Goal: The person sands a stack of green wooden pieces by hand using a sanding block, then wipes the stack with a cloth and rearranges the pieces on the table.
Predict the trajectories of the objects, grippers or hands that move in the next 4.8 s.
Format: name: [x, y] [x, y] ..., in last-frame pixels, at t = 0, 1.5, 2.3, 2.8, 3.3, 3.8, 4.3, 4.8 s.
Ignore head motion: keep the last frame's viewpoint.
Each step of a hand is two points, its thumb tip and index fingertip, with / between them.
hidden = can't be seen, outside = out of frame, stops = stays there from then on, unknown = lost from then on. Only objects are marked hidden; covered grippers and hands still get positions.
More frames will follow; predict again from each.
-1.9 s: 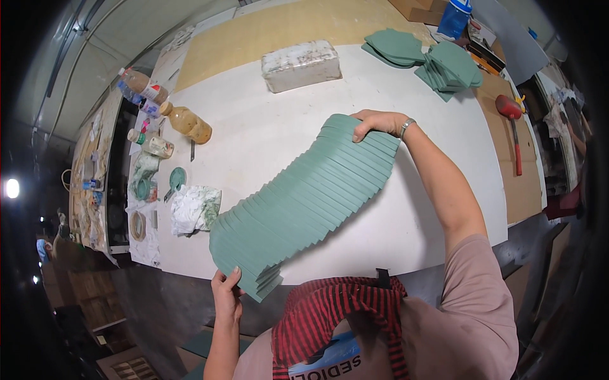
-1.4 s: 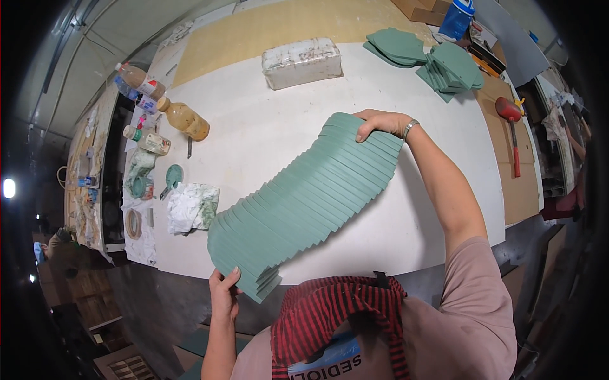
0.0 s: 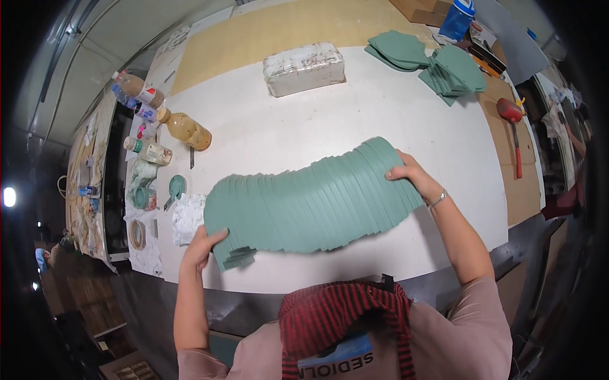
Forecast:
stack of green wooden pieces: [309, 207] [315, 190] [312, 188] [316, 184] [351, 168] [388, 143] [404, 126] [406, 126]
left hand: [225, 228]/[227, 220] [245, 128]/[245, 126] [234, 141]/[246, 132] [234, 132]/[250, 123] [325, 70]/[298, 77] [371, 63]/[350, 66] [377, 64]/[354, 55] [382, 66]/[354, 57]
right hand: [388, 176]/[376, 156] [379, 267]/[404, 233] [330, 285]/[390, 250] [347, 264]/[397, 236] [419, 225]/[430, 205] [465, 191]/[444, 177] [473, 185]/[465, 168] [461, 174]/[450, 160]

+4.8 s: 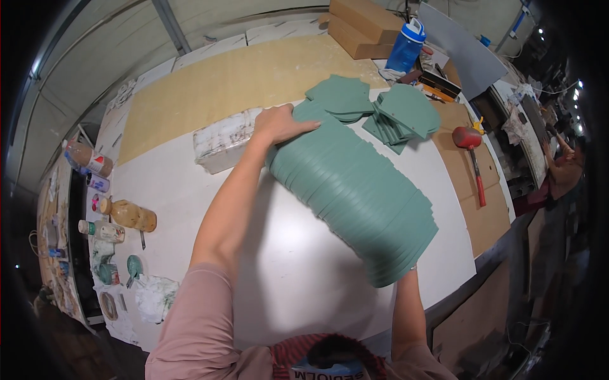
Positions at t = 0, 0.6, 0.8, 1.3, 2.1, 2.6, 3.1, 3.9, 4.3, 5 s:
stack of green wooden pieces: [350, 188] [332, 219] [328, 225] [284, 249] [265, 242] [270, 236] [275, 237] [277, 227] [268, 235] [273, 237]
stained white block: [230, 140] [230, 140] [230, 140] [230, 140] [227, 138] [231, 137] [214, 151] [218, 126] stops
left hand: [318, 128]/[290, 117] [299, 156]/[273, 141] [289, 163]/[264, 148] [249, 181]/[234, 162] [213, 132]/[206, 119] [230, 146]/[222, 128] [206, 176]/[203, 176] [210, 145]/[193, 145] [201, 176]/[203, 171] [240, 188]/[212, 167]
right hand: [417, 222]/[404, 210] [394, 263]/[379, 250] [390, 268]/[376, 255] [350, 301]/[342, 285] [344, 252]/[342, 229] [246, 157]/[245, 133] [254, 155]/[254, 130] [256, 123]/[265, 109] [254, 154]/[265, 138] [269, 163]/[281, 150]

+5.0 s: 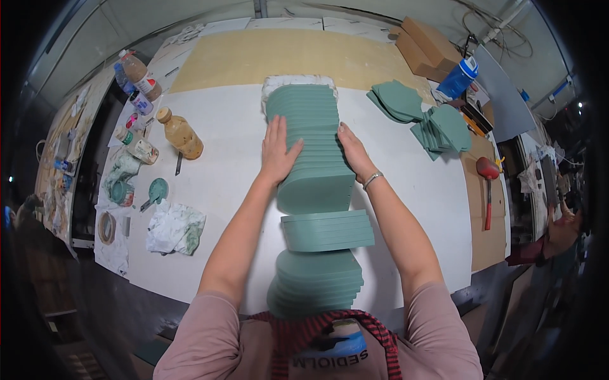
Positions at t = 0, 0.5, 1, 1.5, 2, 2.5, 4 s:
left hand: [302, 143]/[280, 117] [274, 215]/[264, 173] [287, 296]/[261, 250] [262, 224]/[260, 206] [282, 199]/[281, 185] [278, 166]/[277, 164] [274, 229]/[269, 216]
right hand: [338, 128]/[344, 124] [371, 178]/[367, 162] [342, 288]/[371, 239] [376, 214]/[371, 195] [360, 198]/[341, 197] [350, 149]/[332, 154] [365, 209]/[349, 198]

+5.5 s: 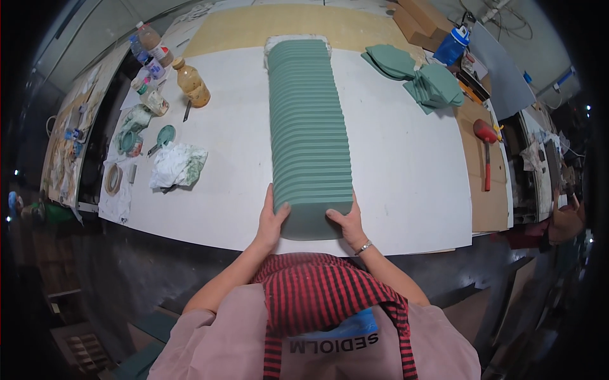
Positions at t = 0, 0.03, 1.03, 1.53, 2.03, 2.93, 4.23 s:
stack of green wooden pieces: [308, 135] [309, 135] [316, 128] [316, 128] [316, 128] [322, 120] [317, 120]
left hand: [288, 203]/[272, 185] [288, 202]/[272, 185] [218, 168]/[206, 145] [195, 162]/[184, 143] [276, 87]/[265, 83] [298, 75]/[277, 66] [293, 110]/[275, 96]
right hand: [326, 212]/[342, 181] [326, 211]/[342, 181] [295, 140]/[310, 103] [302, 148]/[312, 111] [338, 62]/[345, 65] [331, 57]/[334, 71] [334, 67]/[329, 79]

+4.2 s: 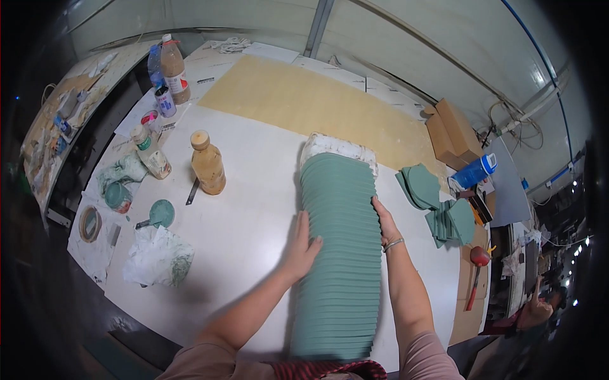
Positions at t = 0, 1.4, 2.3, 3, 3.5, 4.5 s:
stack of green wooden pieces: [341, 252] [334, 268] [339, 265] [339, 260] [334, 256] [337, 266]
left hand: [321, 239]/[302, 213] [303, 336]/[282, 314] [309, 237]/[293, 221] [313, 208]/[292, 196] [317, 206]/[293, 191] [322, 260]/[296, 239]
right hand: [373, 196]/[359, 201] [369, 273]/[357, 260] [385, 213]/[363, 211] [378, 188]/[360, 190] [367, 186]/[355, 186] [377, 231]/[358, 231]

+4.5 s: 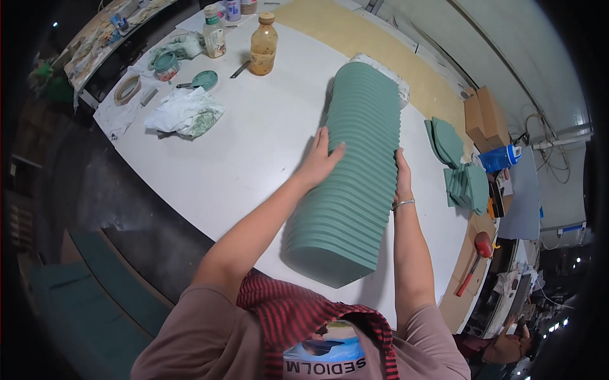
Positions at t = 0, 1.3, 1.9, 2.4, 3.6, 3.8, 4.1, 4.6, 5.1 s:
green-stained white cloth: [185, 112] [185, 112] [185, 112] [185, 112] [185, 112] [185, 112] [191, 112] [242, 102] [237, 107]
gray sanding block: hidden hidden hidden hidden hidden hidden hidden [168, 121] [186, 125]
left hand: [342, 146]/[322, 129] [316, 214]/[303, 187] [333, 172]/[313, 155] [316, 269]/[293, 216] [266, 210]/[246, 182] [222, 156]/[205, 127] [185, 125]/[183, 106] [215, 110]/[215, 91] [180, 144]/[186, 119]
right hand: [399, 147]/[380, 147] [395, 197]/[375, 197] [399, 173]/[378, 173] [372, 289]/[378, 243] [348, 272]/[360, 256] [348, 273]/[359, 255] [354, 277]/[368, 259] [359, 281]/[374, 263] [347, 275]/[358, 259]

